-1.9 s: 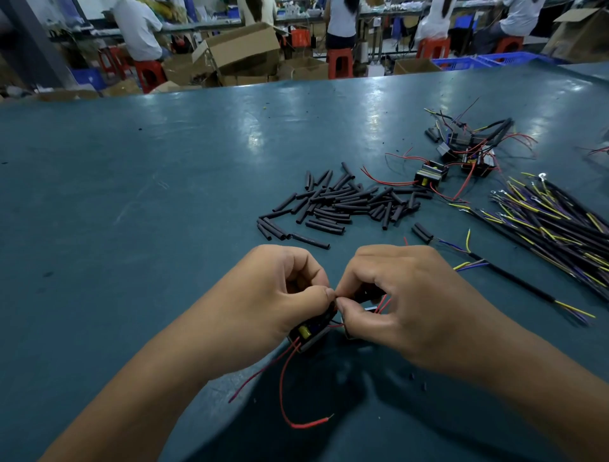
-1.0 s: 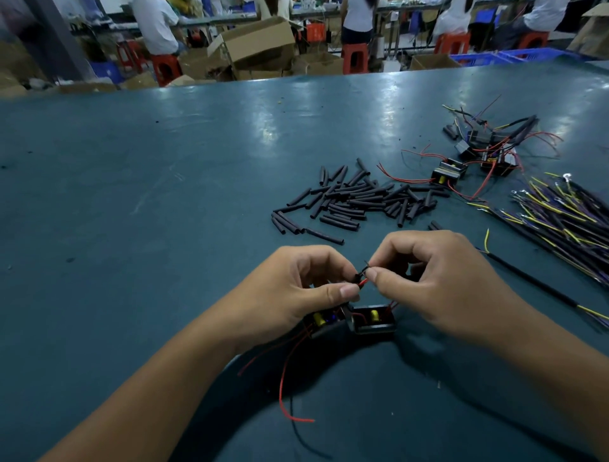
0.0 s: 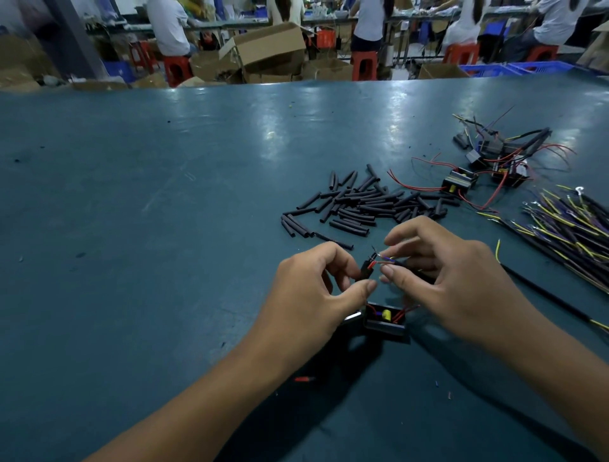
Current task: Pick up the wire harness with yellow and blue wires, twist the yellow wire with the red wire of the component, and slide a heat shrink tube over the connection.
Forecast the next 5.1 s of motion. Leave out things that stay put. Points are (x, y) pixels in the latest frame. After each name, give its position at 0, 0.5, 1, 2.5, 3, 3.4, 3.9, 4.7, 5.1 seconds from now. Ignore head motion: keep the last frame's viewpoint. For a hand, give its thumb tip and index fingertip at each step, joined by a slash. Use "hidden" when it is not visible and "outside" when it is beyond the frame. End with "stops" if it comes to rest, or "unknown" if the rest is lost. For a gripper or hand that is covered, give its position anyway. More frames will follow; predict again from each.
pair of black driver modules with red wires: (375, 318) (380, 319) (374, 309) (362, 306) (360, 300) (371, 305) (377, 307) (377, 312) (379, 313)
black wire harness with yellow and blue wires: (419, 274) (422, 271) (429, 271) (392, 260) (387, 256) (391, 268) (404, 271) (386, 274) (406, 283)
left hand: (376, 284)/(356, 283) (367, 286)/(361, 287) (366, 278)/(364, 272) (338, 300)/(357, 276) (349, 279)/(348, 267) (353, 283)/(356, 277) (360, 276)/(358, 275) (357, 282)/(358, 283) (359, 284)/(357, 287)
right hand: (382, 271)/(388, 250) (382, 272)/(386, 260) (383, 265)/(382, 251) (366, 311)/(377, 298) (362, 300)/(390, 283) (371, 277)/(361, 260) (378, 263)/(363, 255) (368, 270)/(362, 268) (373, 272)/(370, 272)

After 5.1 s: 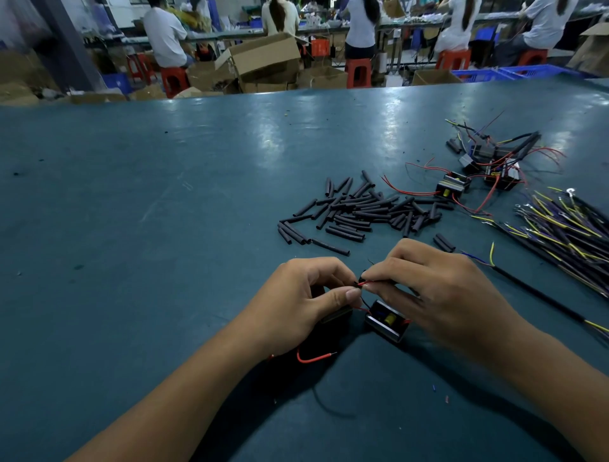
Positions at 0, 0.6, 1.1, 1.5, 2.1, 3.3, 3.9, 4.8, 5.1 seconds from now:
pair of black driver modules with red wires: (378, 319) (380, 319) (379, 323) (378, 325) (374, 327) (374, 328) (375, 329) (377, 327) (372, 331)
black wire harness with yellow and blue wires: (404, 288) (412, 287) (415, 285) (417, 287) (422, 288) (415, 289) (417, 289) (422, 285) (426, 285)
left hand: (357, 291)/(356, 293) (363, 294)/(360, 294) (361, 292)/(365, 295) (367, 295)/(364, 295) (366, 303)/(361, 299) (360, 296)/(361, 295) (363, 302)/(362, 297) (365, 295)/(370, 293) (365, 291)/(368, 292)
right hand: (370, 278)/(368, 277) (374, 282)/(371, 282) (380, 281)/(376, 279) (380, 287)/(378, 284) (382, 292)/(382, 278) (377, 292)/(374, 293) (378, 291)/(375, 290) (379, 286)/(377, 283) (388, 283)/(377, 284)

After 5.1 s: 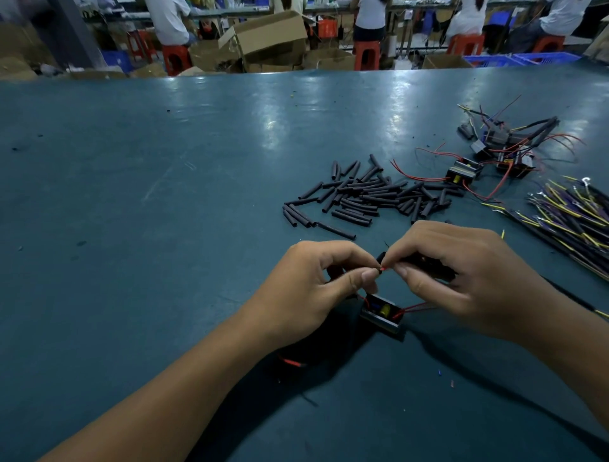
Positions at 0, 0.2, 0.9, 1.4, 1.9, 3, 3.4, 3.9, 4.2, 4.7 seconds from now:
black wire harness with yellow and blue wires: (436, 270) (435, 269) (431, 272) (434, 268) (431, 270) (445, 257) (423, 260) (433, 263) stops
left hand: (374, 275)/(377, 276) (376, 278)/(377, 276) (377, 279)/(374, 271) (380, 277)/(382, 274) (382, 284)/(372, 273) (372, 271)/(375, 263) (379, 280)/(375, 266) (383, 278)/(372, 272) (380, 284)/(371, 277) (388, 291)/(373, 282)
right hand: (398, 267)/(386, 267) (397, 269)/(387, 266) (390, 275)/(386, 273) (389, 273)/(390, 271) (391, 274)/(385, 273) (395, 262)/(396, 238) (388, 273)/(384, 266) (386, 270)/(389, 268) stops

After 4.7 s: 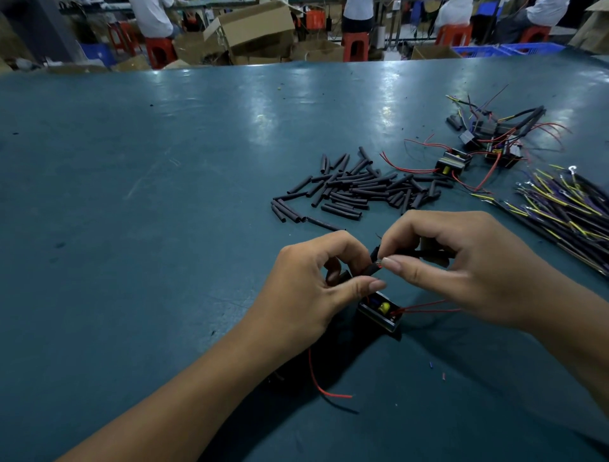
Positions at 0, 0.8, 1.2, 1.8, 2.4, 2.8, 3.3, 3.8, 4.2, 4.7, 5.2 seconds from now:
black wire harness with yellow and blue wires: (428, 254) (445, 249) (439, 253) (432, 250) (442, 284) (440, 281) (426, 283) (436, 288) (454, 290) (455, 299) (462, 289)
left hand: (385, 283)/(370, 274) (378, 272)/(377, 266) (382, 273)/(378, 271) (381, 278)/(371, 269) (380, 276)/(376, 272) (384, 279)/(372, 273) (377, 277)/(375, 269) (379, 274)/(375, 269) (379, 277)/(378, 270) (378, 268)/(372, 264) (370, 270)/(370, 266)
right hand: (384, 263)/(383, 262) (394, 257)/(383, 228) (382, 263)/(385, 241) (385, 259)/(392, 269) (383, 270)/(392, 295) (382, 269)/(391, 294) (381, 278)/(393, 292) (381, 278)/(403, 285) (385, 265)/(395, 277) (374, 261)/(393, 276) (391, 257)/(393, 271)

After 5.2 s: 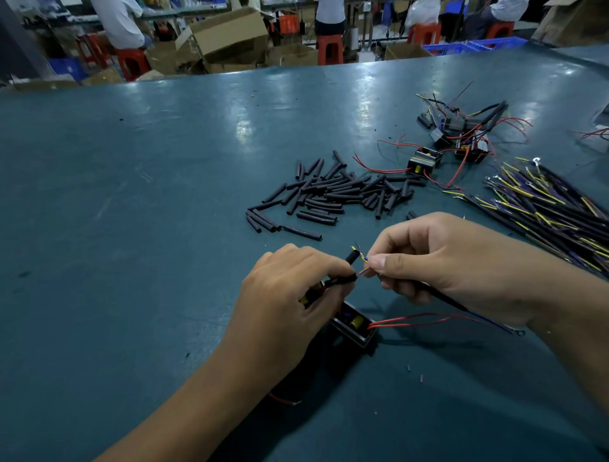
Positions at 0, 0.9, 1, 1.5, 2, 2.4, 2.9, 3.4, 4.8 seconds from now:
pair of black driver modules with red wires: (349, 323) (335, 315) (337, 319) (349, 326) (348, 326) (346, 323) (346, 320) (346, 322) (336, 321)
black wire harness with yellow and blue wires: (438, 294) (417, 255) (415, 250) (407, 250) (401, 252) (394, 253) stops
left hand: (348, 281)/(347, 276) (317, 250)/(329, 248) (331, 263)/(339, 265) (349, 274)/(349, 280) (343, 269)/(351, 276) (342, 269)/(352, 273) (348, 277)/(349, 270) (345, 275)/(346, 273) (348, 268)/(346, 265)
right hand: (367, 266)/(370, 281) (363, 262)/(364, 270) (362, 263)/(361, 268) (354, 256)/(358, 257) (351, 263)/(354, 261) (355, 266)/(353, 266) (356, 265)/(357, 266) (357, 266)/(361, 268) (349, 274)/(365, 266)

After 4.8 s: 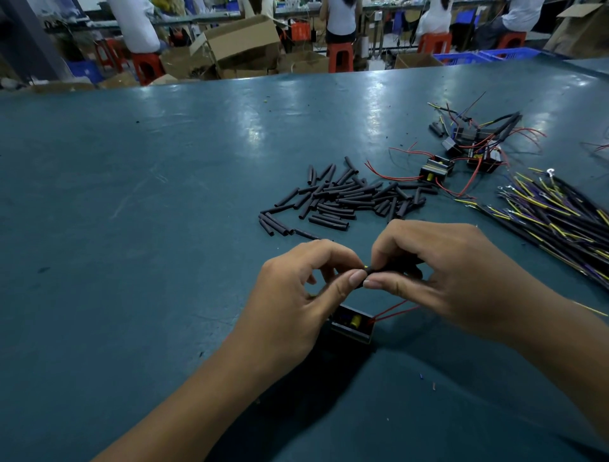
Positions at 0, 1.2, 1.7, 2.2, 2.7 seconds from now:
pair of black driver modules with red wires: (350, 324) (349, 324) (315, 308) (404, 145) (463, 138)
black wire harness with yellow and blue wires: (407, 263) (404, 256) (347, 197) (475, 12) (489, 76)
left hand: (363, 272)/(361, 269) (357, 269)/(353, 269) (312, 234)/(311, 250) (430, 62)/(414, 81) (486, 97)/(466, 108)
right hand: (363, 278)/(380, 270) (372, 264)/(373, 263) (429, 188)/(425, 180) (499, 155)/(497, 148) (475, 172)/(467, 176)

